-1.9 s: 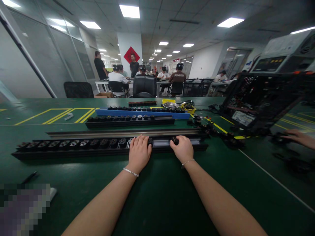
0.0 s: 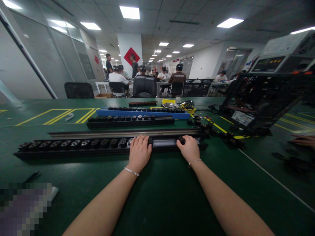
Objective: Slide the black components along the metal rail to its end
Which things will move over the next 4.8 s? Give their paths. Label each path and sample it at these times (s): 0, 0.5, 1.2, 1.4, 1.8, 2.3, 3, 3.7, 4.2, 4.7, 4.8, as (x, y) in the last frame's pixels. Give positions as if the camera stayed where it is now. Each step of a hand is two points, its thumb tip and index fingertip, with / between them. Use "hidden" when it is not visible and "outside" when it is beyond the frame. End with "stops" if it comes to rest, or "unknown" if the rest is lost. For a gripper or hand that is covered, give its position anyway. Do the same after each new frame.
black socket module: (182, 140) (186, 140) (189, 140) (191, 140) (192, 140) (194, 140) (197, 140) (201, 140) (204, 139) stops
right hand: (178, 140)/(180, 139) (183, 140)/(184, 139) (187, 140)/(188, 139) (188, 140)/(189, 139) (189, 140)/(191, 140) (190, 140)/(192, 139) (194, 140)/(196, 139) (198, 139)/(200, 139) (200, 139)/(201, 139) (202, 139)/(203, 139) (202, 139)/(204, 139)

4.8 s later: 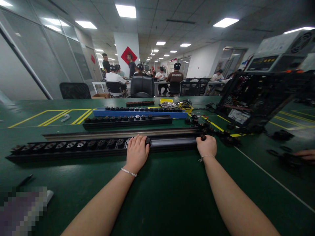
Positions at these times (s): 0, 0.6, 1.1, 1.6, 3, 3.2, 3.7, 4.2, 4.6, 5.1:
black socket module: (203, 138) (213, 139) (218, 139) (221, 135) hidden hidden hidden hidden hidden hidden
black socket module: (148, 141) (148, 141) (148, 141) (148, 141) (153, 141) (154, 142) (157, 141) (160, 141) (161, 141) (163, 141)
left hand: (148, 144)/(147, 138) (148, 144)/(147, 137) (148, 144)/(146, 137) (147, 144)/(145, 138) (142, 142)/(142, 137) stops
right hand: (200, 138)/(201, 138) (209, 138)/(208, 140) (213, 139)/(216, 139) (218, 137)/(222, 134) (150, 142)/(152, 141) (151, 142)/(153, 141) (155, 141)/(156, 140) (157, 141)/(159, 141) (159, 141)/(160, 141) (160, 141)/(162, 141)

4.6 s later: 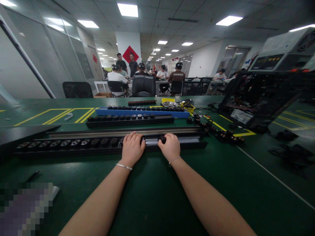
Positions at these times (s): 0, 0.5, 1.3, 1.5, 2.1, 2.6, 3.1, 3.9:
black socket module: (163, 140) (165, 140) (168, 140) (168, 140) (173, 140) (175, 140) (177, 139) (180, 139)
left hand: (144, 140)/(144, 136) (144, 140)/(143, 136) (159, 154)/(161, 143) stops
right hand: (161, 140)/(162, 140) (163, 140)/(164, 140) (165, 140)/(166, 139) (166, 140)/(167, 139) (170, 139)/(171, 139) (173, 139)/(173, 139) (175, 139)/(176, 138) (176, 139)/(180, 139)

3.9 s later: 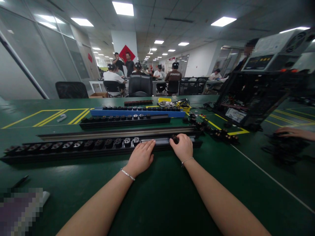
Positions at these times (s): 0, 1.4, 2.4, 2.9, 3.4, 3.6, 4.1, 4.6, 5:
black socket module: (176, 139) (183, 138) (189, 138) (193, 138) (195, 137) (195, 137) (198, 137) (201, 137) (202, 137)
right hand: (172, 139)/(175, 139) (180, 138)/(182, 139) (186, 137)/(189, 137) (189, 137)/(191, 138) (191, 137)/(193, 137) (191, 137)/(193, 137) (194, 137)/(196, 137) (197, 137)/(198, 137) (198, 137)/(199, 137)

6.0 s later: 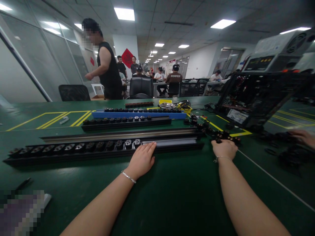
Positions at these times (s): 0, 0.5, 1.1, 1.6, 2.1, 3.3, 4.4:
black socket module: (137, 142) (137, 142) (137, 142) (137, 143) (138, 143) (148, 142) (156, 142)
left hand: (153, 157)/(157, 144) (153, 157)/(157, 144) (137, 144)/(138, 139) (130, 142)/(133, 141) stops
right hand: (214, 141)/(216, 141) (210, 139)/(213, 137) (193, 136)/(193, 130) (138, 146)/(140, 139) (136, 144)/(139, 141) (146, 144)/(148, 140) (153, 143)/(155, 139)

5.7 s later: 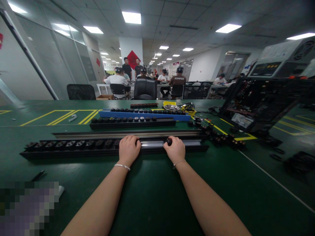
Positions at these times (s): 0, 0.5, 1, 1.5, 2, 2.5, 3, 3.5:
black socket module: (169, 141) (171, 141) (172, 141) (175, 141) (179, 141) (180, 141) (182, 141) (184, 141)
right hand: (167, 142)/(168, 139) (170, 143)/(171, 138) (170, 143)/(171, 139) (173, 142)/(174, 138) (177, 142)/(177, 139) (178, 142)/(178, 138) (180, 142)/(180, 138) (182, 142)/(183, 138)

